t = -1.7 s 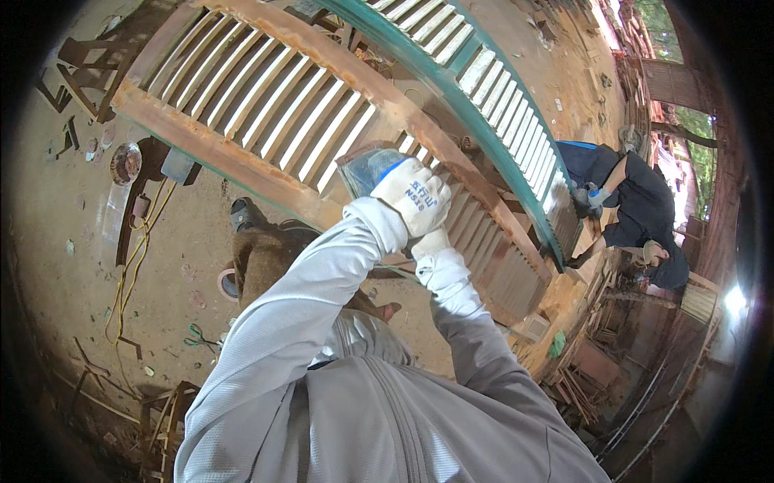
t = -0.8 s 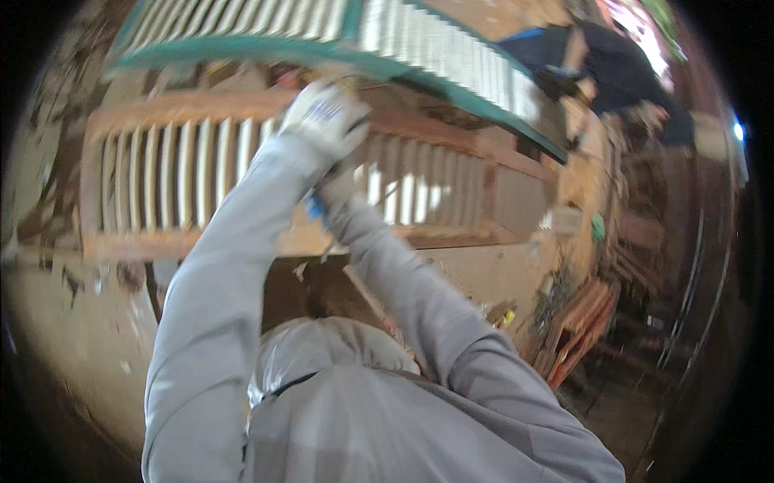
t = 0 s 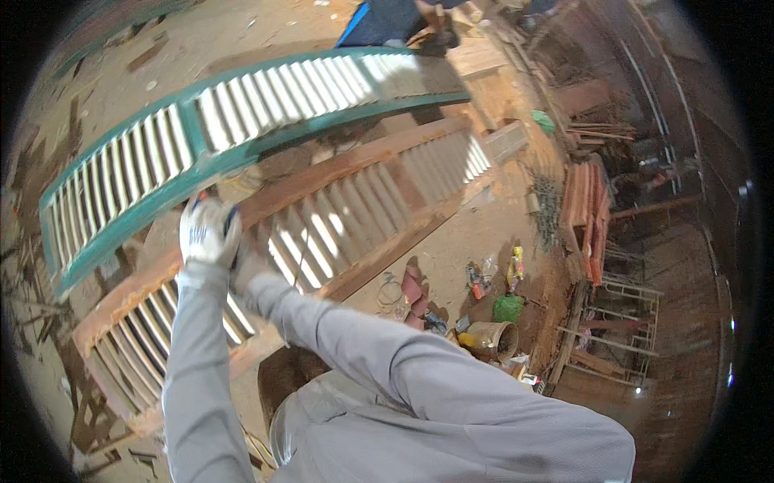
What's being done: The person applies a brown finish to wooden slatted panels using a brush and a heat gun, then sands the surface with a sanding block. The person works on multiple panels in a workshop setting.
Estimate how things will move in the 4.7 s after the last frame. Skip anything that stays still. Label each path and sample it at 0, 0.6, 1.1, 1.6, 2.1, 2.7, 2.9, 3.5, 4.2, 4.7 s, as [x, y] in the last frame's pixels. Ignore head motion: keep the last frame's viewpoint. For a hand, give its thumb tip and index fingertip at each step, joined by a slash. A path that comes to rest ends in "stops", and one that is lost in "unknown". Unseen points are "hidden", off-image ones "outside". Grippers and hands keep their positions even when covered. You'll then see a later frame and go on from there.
blue electric sander: [220, 237] [268, 328] [234, 272] [229, 275] [244, 298] [215, 240] [223, 242] [258, 295] [229, 242] [217, 228]
left hand: [238, 218]/[234, 210] [309, 333]/[302, 320] [231, 221]/[227, 213] [229, 224]/[225, 216] [282, 303]/[277, 293] [218, 176]/[213, 168] [226, 172]/[220, 162] [298, 299]/[293, 290] [221, 177]/[215, 175] [210, 179]/[196, 171]
right hand: [225, 263]/[240, 233] [289, 357]/[293, 340] [228, 279]/[236, 252] [211, 280]/[231, 242] [284, 361]/[287, 340] [201, 233]/[216, 205] [199, 225]/[211, 193] [272, 333]/[287, 295] [207, 231]/[209, 198] [207, 219]/[198, 192]

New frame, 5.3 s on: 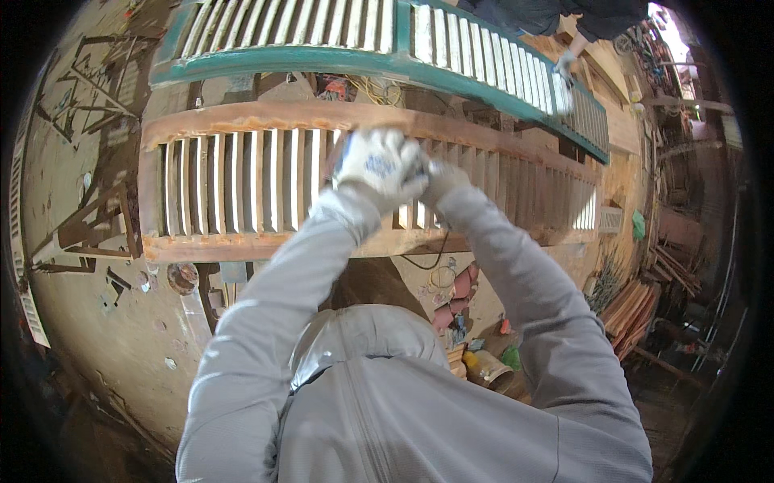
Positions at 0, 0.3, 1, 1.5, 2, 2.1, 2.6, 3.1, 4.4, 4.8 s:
blue electric sander: [363, 163] [348, 231] [218, 268] [390, 245] [251, 276] [207, 271] [262, 265] [288, 259] [292, 268] [187, 271]
left hand: [421, 180]/[409, 148] [407, 247]/[393, 233] [207, 253]/[203, 250] [448, 256]/[434, 249] [241, 263]/[232, 263] [193, 257]/[187, 255] [294, 258]/[282, 262] [329, 268]/[316, 262] [338, 278]/[323, 266] [167, 268]/[158, 265]
right hand: [408, 187]/[409, 156] [397, 266]/[395, 242] [245, 275]/[245, 260] [430, 274]/[426, 258] [264, 272]/[266, 249] [221, 267]/[223, 245] [320, 272]/[315, 249] [355, 276]/[349, 251] [352, 286]/[344, 264] [208, 272]/[211, 260]

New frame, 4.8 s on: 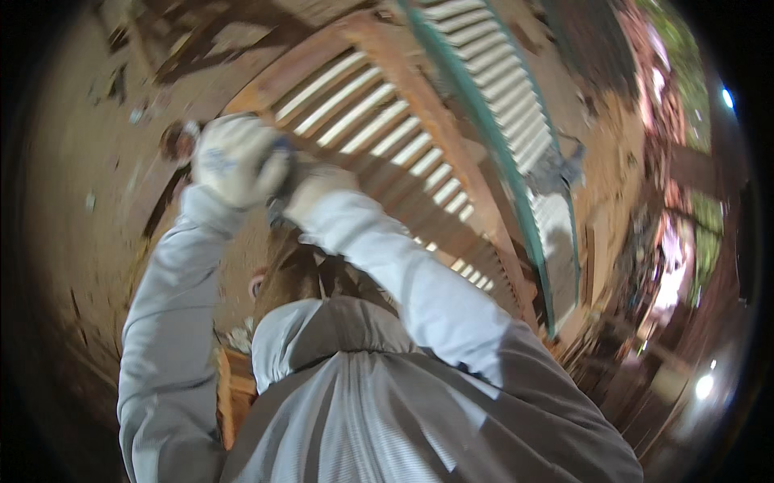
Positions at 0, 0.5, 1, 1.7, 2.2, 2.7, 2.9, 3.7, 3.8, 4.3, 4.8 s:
blue electric sander: [276, 175] [375, 249] [436, 306] [285, 164] [402, 280] [424, 310] [405, 279] [377, 221] [399, 246] [418, 280] [335, 174]
left hand: [278, 158]/[270, 143] [376, 255]/[380, 237] [433, 336]/[457, 316] [262, 195]/[308, 162] [398, 318]/[429, 305] [444, 352]/[457, 339] [421, 325]/[439, 311] [366, 255]/[406, 237] [399, 286]/[431, 271] [433, 328]/[449, 313] [326, 207]/[368, 181]
right hand: [284, 193]/[288, 182] [366, 273]/[368, 262] [422, 317]/[425, 306] [269, 200]/[288, 174] [389, 307]/[392, 296] [426, 344]/[429, 337] [405, 314]/[409, 307] [365, 259]/[370, 249] [391, 282]/[392, 276] [418, 321]/[418, 317] [322, 193]/[325, 189]

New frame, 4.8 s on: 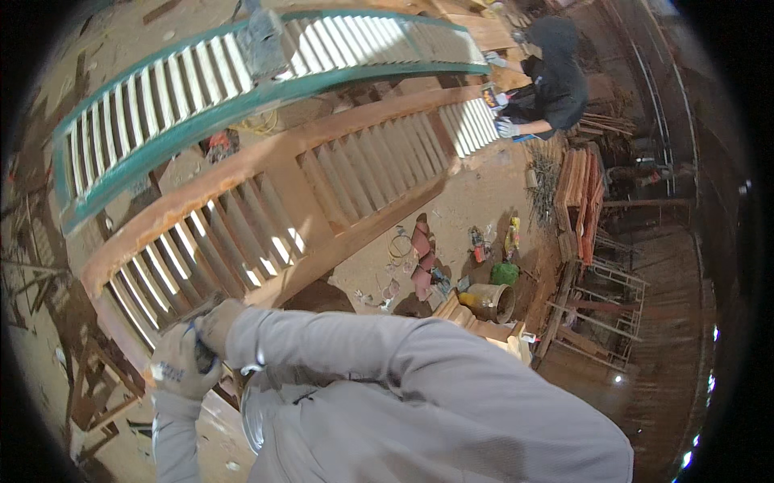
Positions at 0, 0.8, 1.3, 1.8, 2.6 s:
blue electric sander: [198, 336] [314, 259] [211, 333] [267, 294] [193, 351]
left hand: [219, 358]/[200, 326] [348, 274]/[347, 245] [231, 358]/[214, 329] [293, 310]/[291, 275] [214, 366]/[193, 345]
right hand: [216, 340]/[215, 332] [340, 271]/[339, 262] [224, 343]/[223, 334] [296, 297]/[296, 295] [222, 350]/[220, 339]

